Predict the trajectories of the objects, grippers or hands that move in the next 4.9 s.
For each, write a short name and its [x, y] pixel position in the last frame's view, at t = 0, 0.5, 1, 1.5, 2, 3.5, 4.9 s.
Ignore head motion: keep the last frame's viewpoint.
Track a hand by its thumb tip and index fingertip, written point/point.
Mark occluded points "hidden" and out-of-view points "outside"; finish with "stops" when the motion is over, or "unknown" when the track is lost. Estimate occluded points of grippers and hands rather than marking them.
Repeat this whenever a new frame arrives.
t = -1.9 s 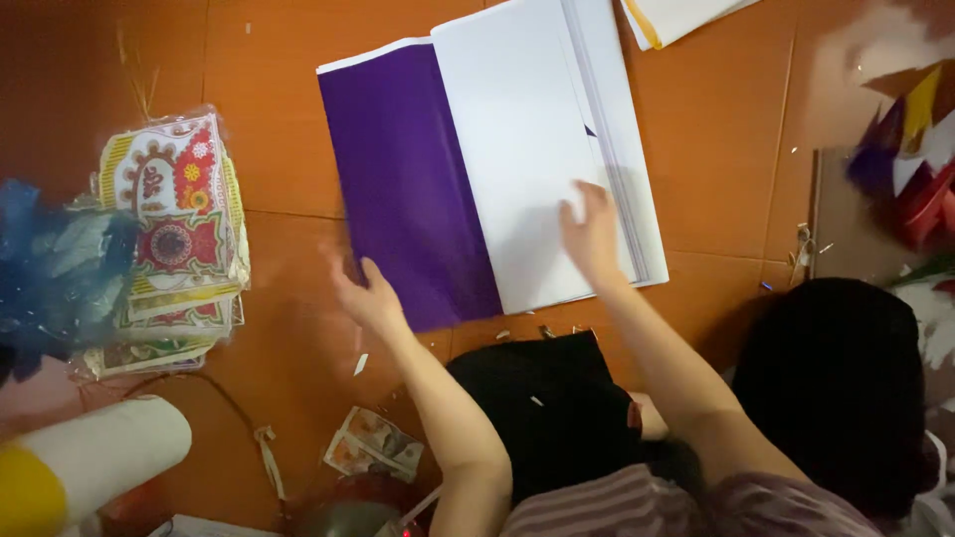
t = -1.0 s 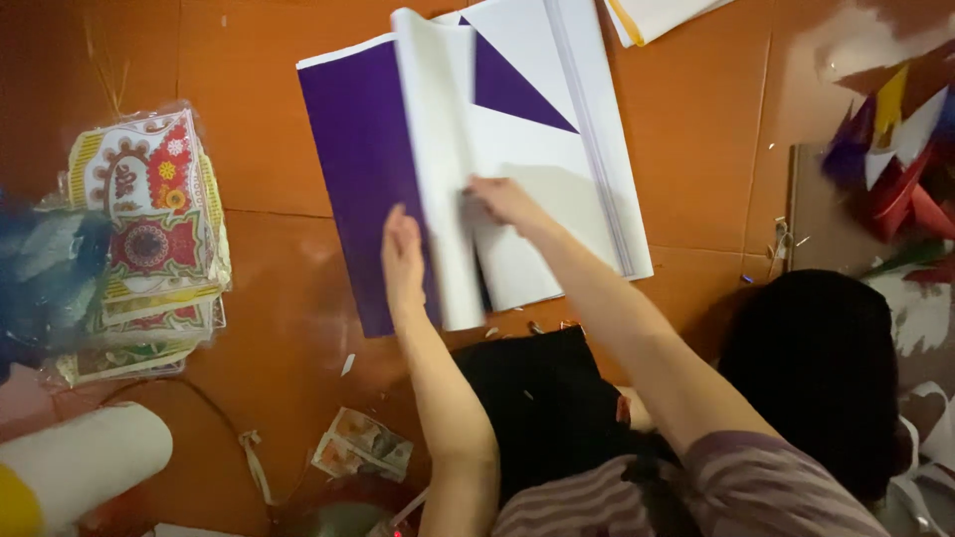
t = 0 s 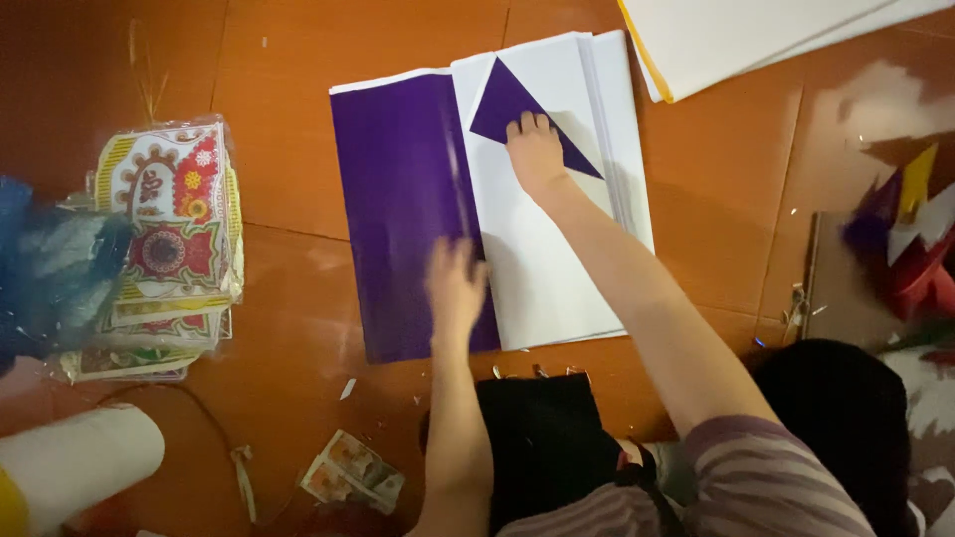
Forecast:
left hand: [482, 266]/[464, 243] [528, 292]/[526, 247] [530, 294]/[526, 248] [531, 296]/[528, 268] [532, 296]/[539, 249] [513, 249]/[509, 225] [393, 279]/[380, 274]
right hand: [507, 141]/[512, 123] [521, 118]/[517, 115] [484, 111]/[472, 97] [498, 171]/[489, 146] [566, 107]/[578, 73] [546, 141]/[563, 129] [540, 281]/[541, 265]

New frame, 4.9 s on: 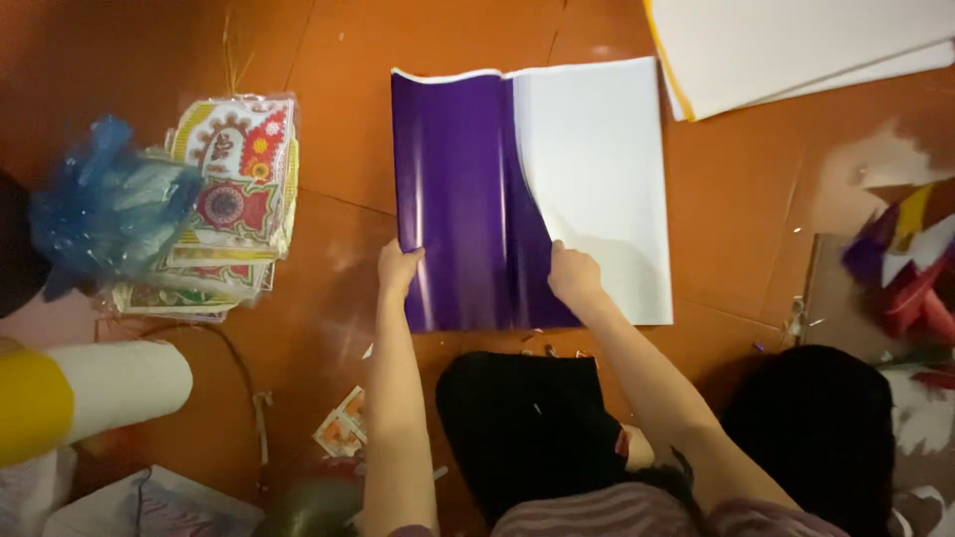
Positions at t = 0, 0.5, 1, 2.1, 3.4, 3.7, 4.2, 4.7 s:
stack of glossy purple paper sheets with white backs: [519, 198] [500, 188] [465, 212] [465, 202] [481, 197] stops
left hand: [425, 247]/[413, 243] [308, 263]/[300, 259] [309, 296]/[293, 302] [618, 279]/[621, 245] [662, 210]/[627, 192] [664, 208]/[627, 193] [660, 212]/[627, 193] [645, 215]/[635, 163]
right hand: [558, 264]/[561, 251] [685, 225]/[690, 210] [657, 250]/[675, 258] [672, 285]/[670, 308] [644, 305]/[664, 310] [645, 304]/[665, 309] [643, 303]/[665, 309] [658, 289]/[671, 314]

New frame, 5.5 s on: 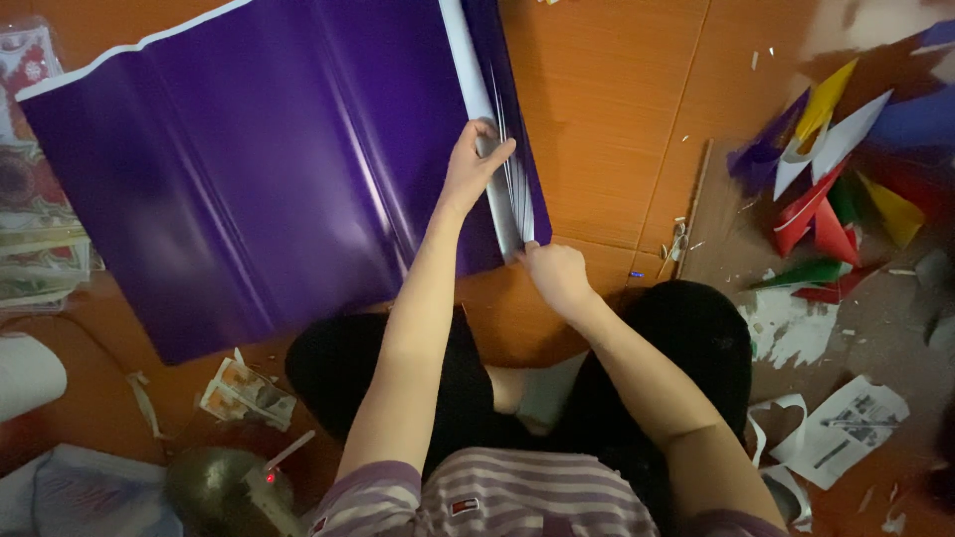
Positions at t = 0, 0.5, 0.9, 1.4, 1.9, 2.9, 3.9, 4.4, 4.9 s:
left hand: [514, 137]/[494, 134] [498, 140]/[488, 148] [492, 142]/[511, 128] [491, 126]/[490, 130] [512, 138]/[486, 135] [509, 139]/[487, 136] [499, 126]/[494, 132] [513, 136]/[485, 135] [511, 135]/[484, 134]

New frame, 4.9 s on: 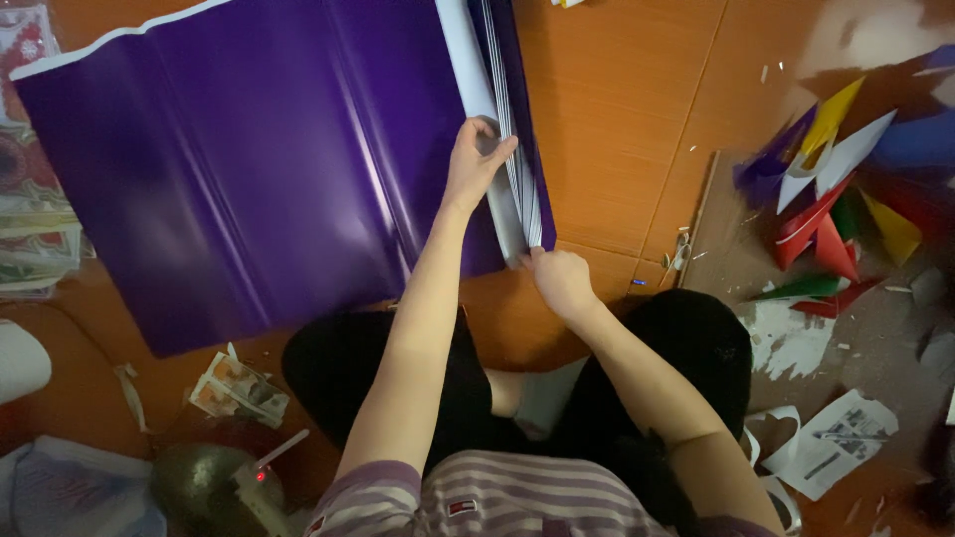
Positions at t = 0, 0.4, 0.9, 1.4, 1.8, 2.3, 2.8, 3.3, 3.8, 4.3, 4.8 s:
left hand: [519, 137]/[491, 135] [517, 138]/[492, 136] [504, 138]/[491, 151] [505, 136]/[507, 129] [508, 124]/[500, 128] [522, 136]/[495, 132] [518, 136]/[497, 134] [507, 139]/[493, 145] [501, 140]/[510, 126] [512, 124]/[507, 123] [524, 136]/[501, 130]

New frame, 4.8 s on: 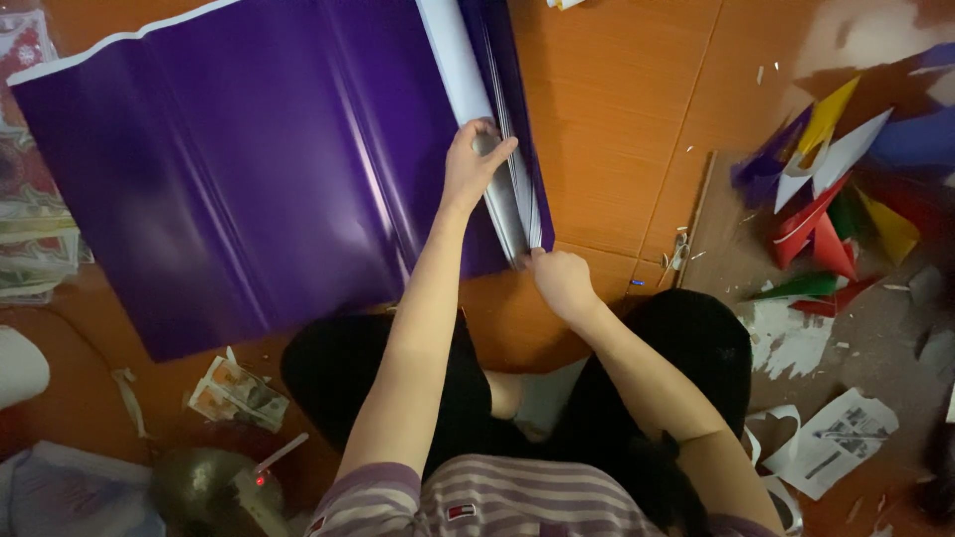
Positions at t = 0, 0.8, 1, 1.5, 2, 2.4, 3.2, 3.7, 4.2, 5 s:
left hand: [519, 137]/[495, 132] [517, 137]/[495, 134] [517, 138]/[495, 133] [490, 145]/[485, 148] [502, 136]/[499, 125] [495, 125]/[494, 128] [516, 137]/[494, 135] [513, 136]/[493, 135] [496, 141]/[485, 148] [488, 140]/[495, 129]

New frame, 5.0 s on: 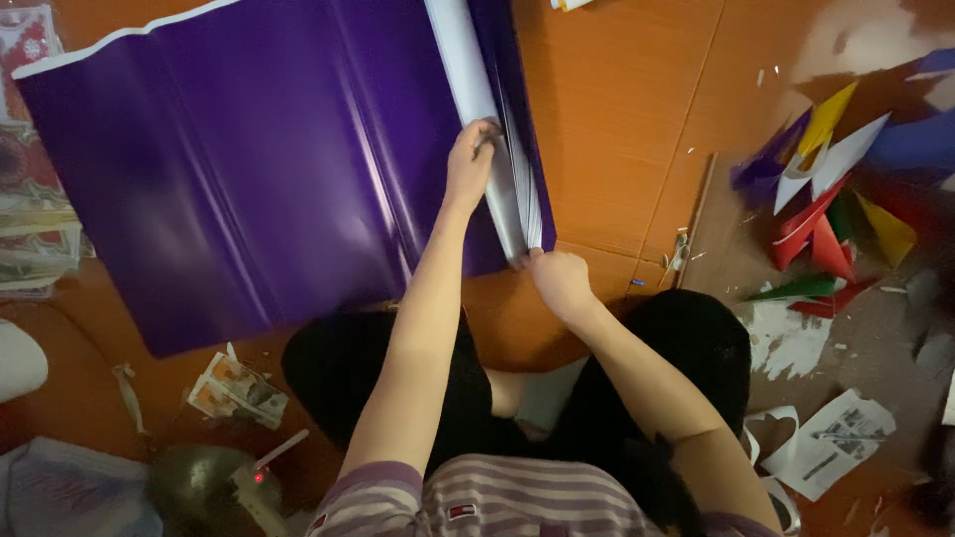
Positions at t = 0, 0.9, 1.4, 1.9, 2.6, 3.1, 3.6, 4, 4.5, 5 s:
left hand: [490, 140]/[497, 129] [516, 135]/[496, 136] [507, 138]/[496, 141] [494, 142]/[506, 127] [518, 134]/[499, 139] [518, 135]/[498, 139] [500, 149]/[493, 139] [512, 139]/[510, 134] [507, 133]/[499, 129] [519, 142]/[497, 136]

